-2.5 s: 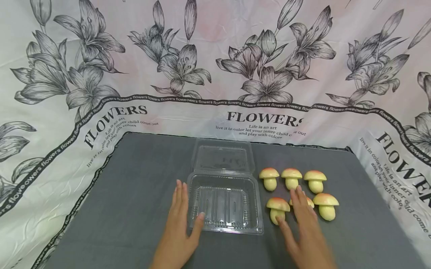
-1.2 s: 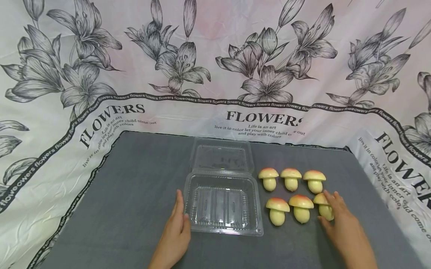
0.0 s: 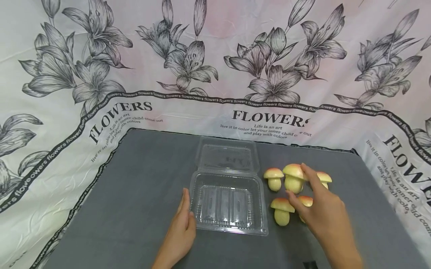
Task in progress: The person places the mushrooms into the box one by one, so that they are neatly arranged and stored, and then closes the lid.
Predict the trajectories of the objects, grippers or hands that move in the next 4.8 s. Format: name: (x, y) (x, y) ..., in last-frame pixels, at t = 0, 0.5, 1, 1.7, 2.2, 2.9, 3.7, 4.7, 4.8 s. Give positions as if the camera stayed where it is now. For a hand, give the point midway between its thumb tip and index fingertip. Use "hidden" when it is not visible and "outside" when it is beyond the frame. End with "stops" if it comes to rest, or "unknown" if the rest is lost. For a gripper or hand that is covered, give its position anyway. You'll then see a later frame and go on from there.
yellow toy mushroom with red-tinted cap: (294, 177) (252, 175) (222, 184) (209, 190) (207, 191) stops
right hand: (297, 180) (256, 176) (226, 186) (211, 191) (210, 191) (210, 192) (246, 179) (306, 193) (307, 196)

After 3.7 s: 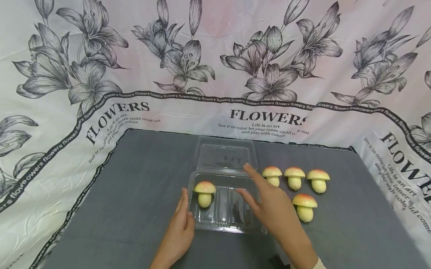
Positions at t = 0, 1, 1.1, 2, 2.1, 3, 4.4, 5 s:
yellow toy mushroom with red-tinted cap: (305, 207) (305, 207) (305, 207) (304, 206) (304, 206) (299, 189) (233, 188) (228, 192)
right hand: (244, 178) (303, 191) (305, 194) (305, 204) (305, 205) (302, 190) (236, 189) (230, 192)

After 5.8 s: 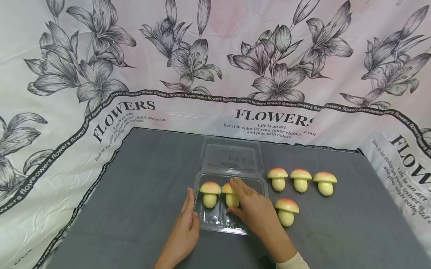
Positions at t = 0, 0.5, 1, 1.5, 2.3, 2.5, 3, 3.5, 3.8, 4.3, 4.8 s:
yellow toy mushroom with red-tinted cap: (287, 211) (287, 211) (287, 211) (287, 211) (287, 211) (287, 211) (286, 208) (286, 205) (284, 196) (270, 192) (256, 192)
right hand: (232, 195) (232, 194) (233, 195) (248, 188) (280, 197) (284, 203) (285, 208) (286, 206) (286, 197) (272, 192) (259, 193)

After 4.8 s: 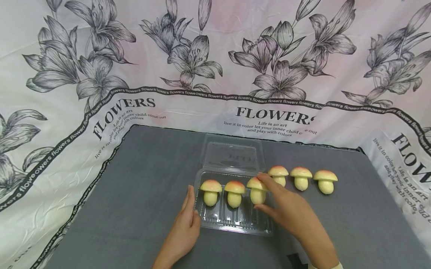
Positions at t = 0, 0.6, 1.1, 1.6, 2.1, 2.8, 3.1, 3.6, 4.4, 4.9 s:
yellow toy mushroom with red-tinted cap: (257, 191) (252, 191) stops
right hand: (260, 192) (254, 193) (251, 192) (250, 194) (248, 195) (252, 192) (262, 182) (278, 176) stops

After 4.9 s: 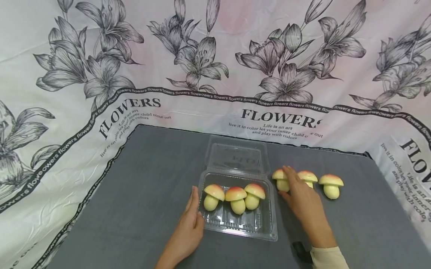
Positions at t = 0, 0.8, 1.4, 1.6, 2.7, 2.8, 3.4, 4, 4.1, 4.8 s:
yellow toy mushroom with red-tinted cap: (281, 180) (265, 178) (231, 197) (221, 204) (209, 211) (209, 212) (209, 216) stops
right hand: (285, 179) (270, 180) (237, 201) (228, 207) (219, 210) stops

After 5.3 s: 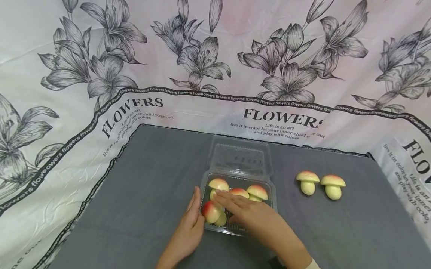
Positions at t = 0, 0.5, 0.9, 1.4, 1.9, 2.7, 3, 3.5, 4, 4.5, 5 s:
yellow toy mushroom with red-tinted cap: (308, 182) (308, 182) (308, 182) (308, 182) (308, 182) (307, 180) (307, 181) (307, 178) (294, 176) (269, 192) (246, 209)
right hand: (227, 208) (254, 193) (281, 179) (305, 175) (309, 181) (310, 182) (311, 183) (310, 179) (299, 180) (277, 193) (255, 210)

